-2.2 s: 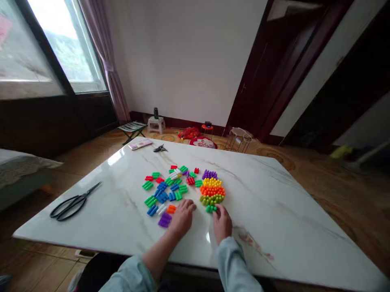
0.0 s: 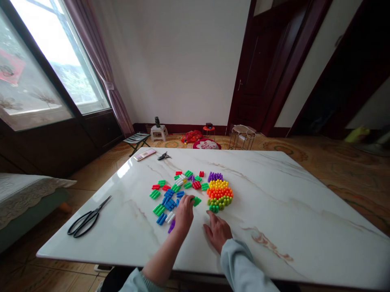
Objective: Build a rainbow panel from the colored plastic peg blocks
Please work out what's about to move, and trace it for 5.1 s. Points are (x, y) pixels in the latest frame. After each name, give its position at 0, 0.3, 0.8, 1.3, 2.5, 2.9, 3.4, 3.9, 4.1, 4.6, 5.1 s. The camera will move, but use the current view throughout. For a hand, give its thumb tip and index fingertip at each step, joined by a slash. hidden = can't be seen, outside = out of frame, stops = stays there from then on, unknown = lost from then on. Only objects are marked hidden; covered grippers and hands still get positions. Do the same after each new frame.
green peg block: (196, 200) (207, 219) (218, 219) (226, 210) stops
green peg block: (185, 201) (185, 201) (185, 201) (185, 201) (185, 201) (188, 201) (197, 204) (207, 220) (208, 224) (216, 239) (224, 231)
left hand: (192, 201)/(196, 199) (203, 223)/(209, 220) (203, 225)/(209, 218) (203, 224)/(209, 225) (199, 222)/(206, 217) (190, 205)/(193, 200) (195, 203)/(200, 201) (203, 218)/(208, 218) (204, 219)/(208, 219) (208, 225)/(212, 216) (207, 224)/(212, 217)
right hand: (207, 223)/(205, 214) (208, 221)/(205, 217) (221, 221)/(217, 216) (228, 211)/(226, 207) (206, 221)/(206, 224) (206, 221)/(206, 225) (204, 222)/(204, 218) (209, 221)/(206, 217) (209, 225)/(207, 222) (222, 231)/(226, 221) (223, 232)/(223, 229)

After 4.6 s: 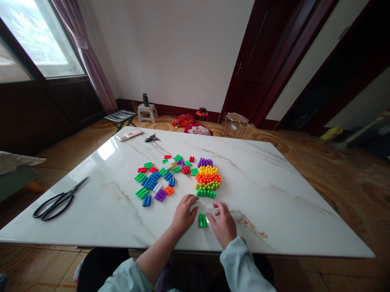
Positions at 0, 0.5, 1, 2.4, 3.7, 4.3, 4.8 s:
green peg block: (202, 221) (210, 214) (218, 195) stops
green peg block: hidden hidden hidden (178, 157) hidden (181, 164) (187, 198)
white peg block: hidden hidden (170, 166) (172, 165) (188, 177) stops
left hand: (195, 208)/(200, 200) (194, 208)/(200, 201) (194, 208)/(201, 201) (176, 173)/(179, 164) (182, 165)/(187, 156) (184, 166)/(186, 159) (188, 203)/(189, 193)
right hand: (209, 214)/(213, 205) (209, 214)/(209, 212) (217, 198)/(216, 191) (196, 204)/(196, 207) (197, 205)/(196, 208) (197, 205)/(197, 207) (197, 204)/(194, 198)

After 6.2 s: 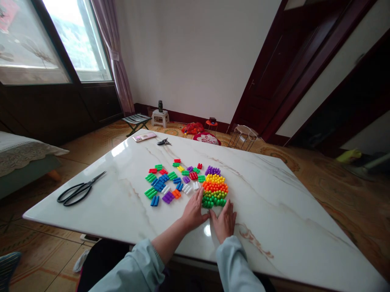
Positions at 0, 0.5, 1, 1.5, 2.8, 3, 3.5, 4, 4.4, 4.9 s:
green peg block: (208, 204) (208, 202) (208, 200) (209, 195) stops
left hand: (209, 214)/(204, 187) (208, 208)/(205, 185) (207, 205)/(204, 183) (207, 200)/(204, 181) (201, 208)/(205, 198) (201, 208)/(205, 199) (193, 196)/(199, 194) (170, 175)/(172, 170) (172, 176)/(173, 173) (172, 178)/(172, 175)
right hand: (212, 208)/(229, 199) (211, 204)/(230, 197) (211, 201)/(228, 194) (211, 197)/(226, 191) (218, 198)/(220, 198) (222, 201)/(223, 203) (205, 205)/(204, 208) stops

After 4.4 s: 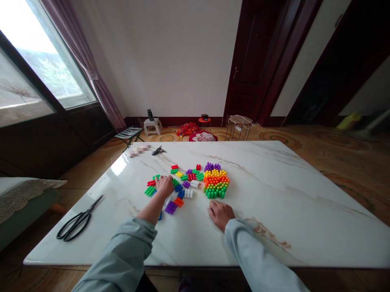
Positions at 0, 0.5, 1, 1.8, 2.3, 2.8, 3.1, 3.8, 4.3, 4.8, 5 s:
green peg block: (174, 182) (173, 183) (185, 185) (211, 209) (236, 194) (231, 193) stops
left hand: (172, 185)/(172, 181) (172, 187)/(172, 183) (184, 186)/(187, 182) (205, 211)/(206, 200) unknown
right hand: (210, 208)/(211, 210) (210, 208)/(211, 209) (210, 208)/(210, 208) (211, 209)/(209, 207) (237, 194)/(236, 192) (232, 194)/(230, 189) (232, 194)/(233, 187) (207, 222)/(204, 206) (204, 236)/(206, 209) (207, 235)/(203, 207) (207, 237)/(201, 209)

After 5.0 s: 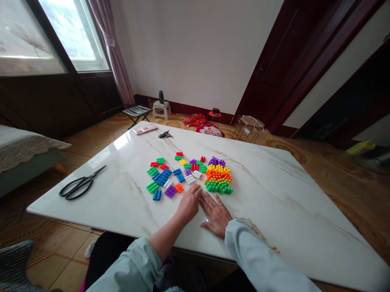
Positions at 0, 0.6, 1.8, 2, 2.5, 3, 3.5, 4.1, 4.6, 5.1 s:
yellow peg block: (183, 162) (183, 162) (183, 162) (183, 162) (184, 160) (203, 197) (207, 207) (216, 200) (235, 167) (228, 168)
left hand: (199, 197)/(204, 191) (206, 193)/(200, 195) (187, 173)/(189, 174) (176, 163)/(182, 163) (181, 166)/(187, 162) (202, 196)/(199, 194) (205, 210)/(205, 208) (200, 191)/(202, 181) stops
right hand: (200, 226)/(200, 200) (202, 225)/(198, 202) (201, 226)/(196, 205) (201, 225)/(196, 204) (201, 225)/(196, 205) (206, 218)/(205, 196) (211, 209)/(205, 203) (219, 203)/(215, 201) (237, 166)/(236, 165) (229, 166)/(227, 167)

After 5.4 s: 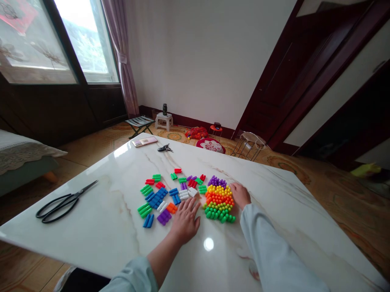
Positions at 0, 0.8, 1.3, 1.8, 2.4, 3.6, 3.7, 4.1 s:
green peg block: (174, 176) (174, 176) (174, 176) (174, 176) (178, 176) (193, 225) stops
green peg block: (182, 180) (182, 180) (182, 180) (182, 179) (183, 178) (186, 208) stops
left hand: (199, 218)/(202, 203) (199, 218)/(201, 204) (200, 217)/(201, 204) (187, 189)/(189, 183) (184, 182)/(184, 176) (203, 194)/(206, 182) (203, 195)/(204, 184) (201, 195)/(203, 185)
right hand: (232, 184)/(230, 188) (202, 231)/(200, 233) stops

